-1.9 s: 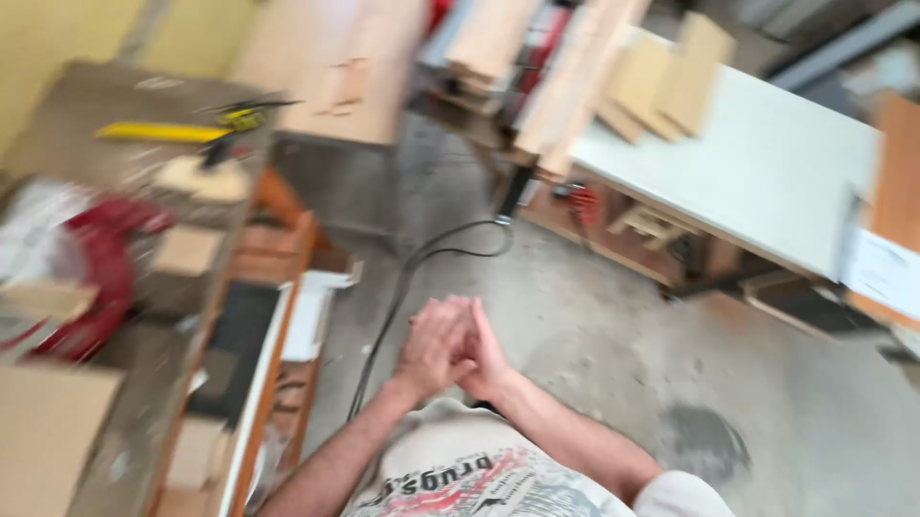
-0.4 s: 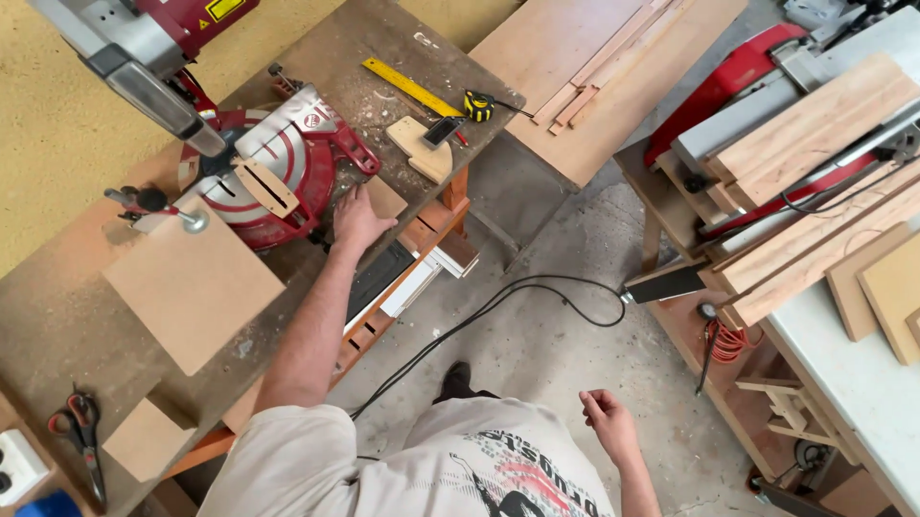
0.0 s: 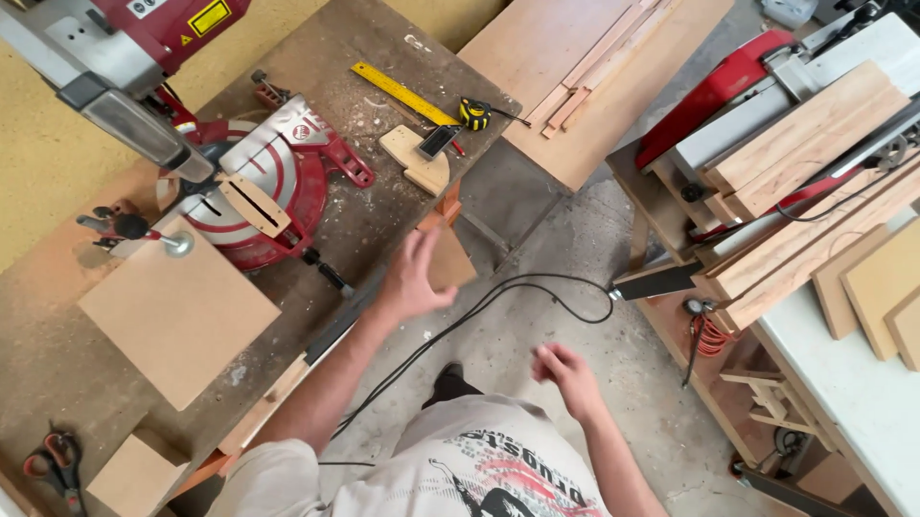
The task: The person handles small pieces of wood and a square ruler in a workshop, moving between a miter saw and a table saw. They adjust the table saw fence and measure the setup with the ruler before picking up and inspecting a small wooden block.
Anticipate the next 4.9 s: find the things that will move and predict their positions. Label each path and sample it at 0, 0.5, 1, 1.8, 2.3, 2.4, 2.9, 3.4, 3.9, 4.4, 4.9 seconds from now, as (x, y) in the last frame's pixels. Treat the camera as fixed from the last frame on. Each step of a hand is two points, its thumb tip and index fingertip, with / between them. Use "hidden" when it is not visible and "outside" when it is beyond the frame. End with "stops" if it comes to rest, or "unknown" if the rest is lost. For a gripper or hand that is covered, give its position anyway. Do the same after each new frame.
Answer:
small square MDF block: (443, 258) (414, 471) outside outside outside outside outside outside outside outside outside
left hand: (451, 291)/(439, 229) (445, 452)/(409, 383) outside/(231, 484) (155, 503)/(101, 451) (159, 503)/(108, 447) (156, 510)/(98, 452) (145, 482)/(142, 472) (147, 473)/(139, 465) (135, 476)/(139, 471) (139, 476)/(142, 470) (129, 480)/(128, 474)
right hand: (537, 348)/(531, 356) (444, 418)/(432, 365) (306, 513)/(239, 475) (170, 482)/(109, 449) (170, 483)/(109, 450) (166, 486)/(104, 451) outside/(147, 440) (194, 463)/(169, 429) (195, 457)/(170, 431) (192, 458)/(163, 436) (173, 467)/(150, 444)

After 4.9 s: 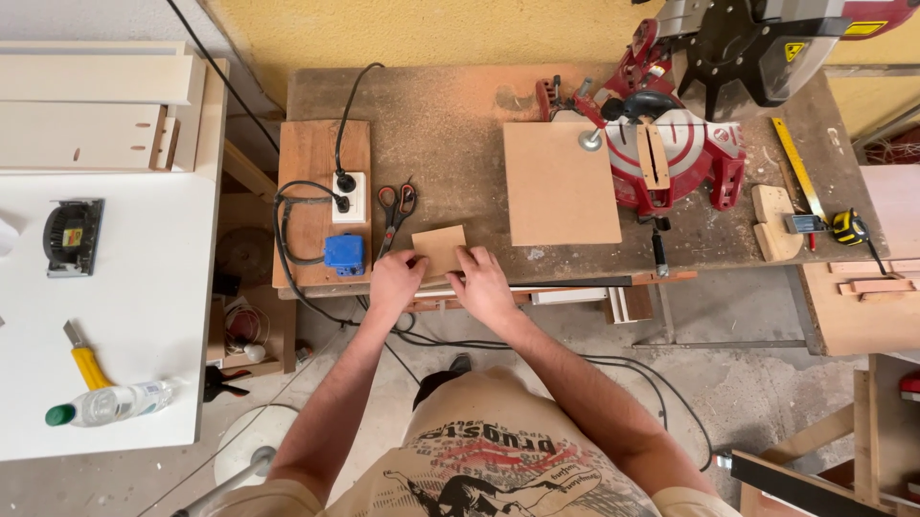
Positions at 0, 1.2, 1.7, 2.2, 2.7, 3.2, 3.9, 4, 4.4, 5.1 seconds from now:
small square MDF block: (440, 251) outside outside outside outside outside outside outside outside outside
left hand: (429, 261)/(420, 256) outside outside outside outside outside outside outside outside outside
right hand: (452, 278)/(458, 251) outside outside outside outside outside outside outside outside outside

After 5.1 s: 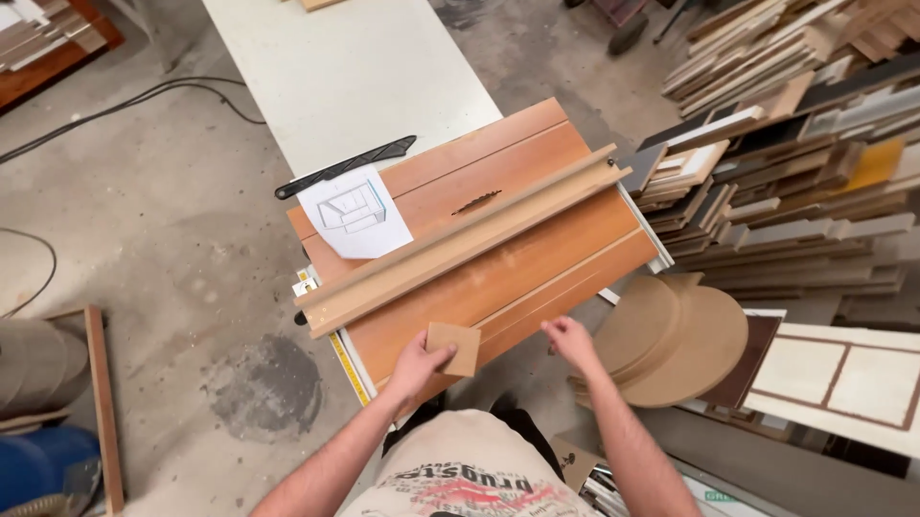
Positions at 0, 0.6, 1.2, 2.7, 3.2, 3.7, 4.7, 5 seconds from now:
small square MDF block: (453, 349) (458, 258) (458, 259) (452, 269) (455, 265) (429, 198) stops
left hand: (461, 350)/(452, 339) (458, 257)/(444, 254) (458, 257)/(444, 258) (451, 267)/(438, 265) (452, 262)/(440, 262) (431, 204)/(408, 202) (303, 316)/(321, 324) (312, 329)/(310, 331)
right hand: (543, 324)/(547, 331) (606, 171)/(617, 171) (604, 169)/(611, 176) (606, 169)/(615, 175) (608, 170)/(616, 171) (611, 175)/(612, 171) (621, 168)/(630, 183) (620, 174)/(629, 184)

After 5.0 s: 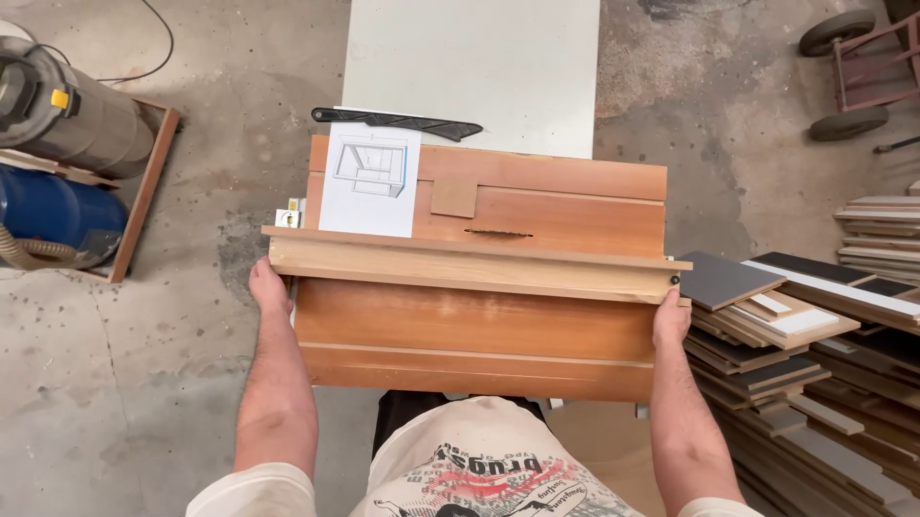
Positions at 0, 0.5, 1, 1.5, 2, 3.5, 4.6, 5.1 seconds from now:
small square MDF block: (454, 195) (454, 195) (454, 195) (454, 195) (454, 195) (446, 204) (457, 250) (457, 250)
long wooden table saw fence: (474, 267) (471, 266) (476, 272) (476, 268) (479, 282) (468, 301) stops
left hand: (266, 258)/(270, 256) (265, 260)/(271, 258) (274, 227)/(284, 238) (264, 240)/(263, 241) (269, 252)/(262, 250) (456, 226)/(455, 175) (230, 292)/(231, 303) (231, 285)/(264, 276)
right hand: (672, 290)/(680, 305) (670, 292)/(676, 306) (678, 292)/(686, 311) (672, 284)/(683, 305) (676, 303)/(687, 316) (662, 319)/(672, 332) (622, 343)/(671, 334) (618, 334)/(668, 328)

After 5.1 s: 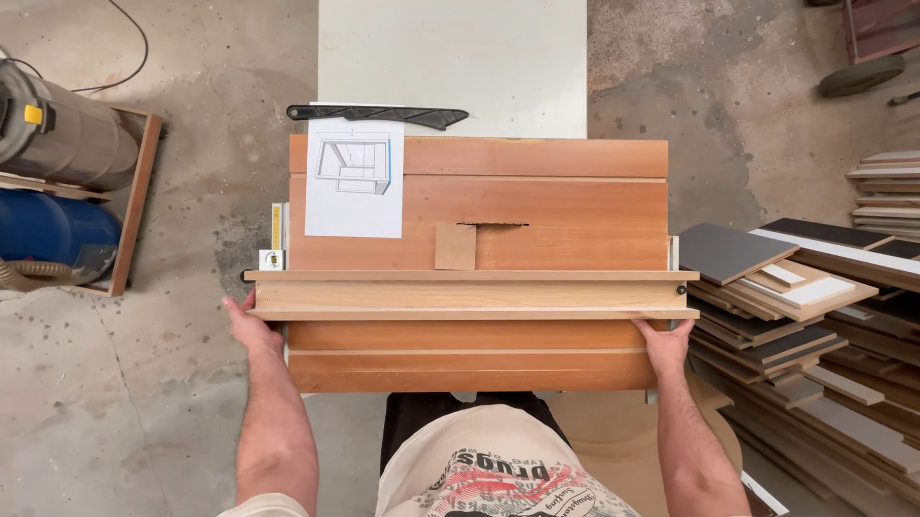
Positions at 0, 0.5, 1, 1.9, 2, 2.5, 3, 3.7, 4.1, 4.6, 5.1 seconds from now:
small square MDF block: (456, 247) (456, 247) (455, 253) (424, 336) (395, 354) (177, 431) (28, 323) outside outside outside outside
left hand: (221, 303)/(257, 289) (221, 301)/(255, 292) (466, 257)/(428, 233) (441, 355)/(401, 321) (392, 370)/(363, 350) (140, 446)/(144, 437) outside outside outside outside outside
right hand: (628, 325)/(681, 315) (628, 323)/(678, 314) (646, 351)/(683, 349) (438, 378)/(435, 334) (405, 369)/(402, 357) (142, 453)/(161, 456) (79, 318)/(79, 329) outside outside outside outside

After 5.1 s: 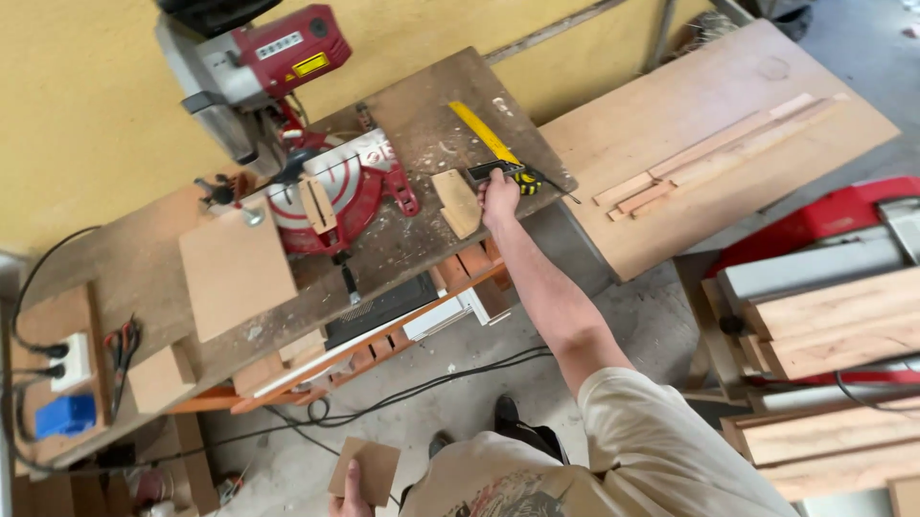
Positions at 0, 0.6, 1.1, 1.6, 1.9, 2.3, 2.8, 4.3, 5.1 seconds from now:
small square MDF block: (365, 471) (521, 492) outside outside outside outside outside outside outside
yellow try square with black handle: (489, 139) (550, 471) outside outside outside outside outside outside outside
left hand: (353, 466)/(345, 472) (512, 476)/(520, 451) outside outside outside outside outside outside outside
right hand: (494, 173)/(490, 181) outside outside outside outside outside outside outside outside

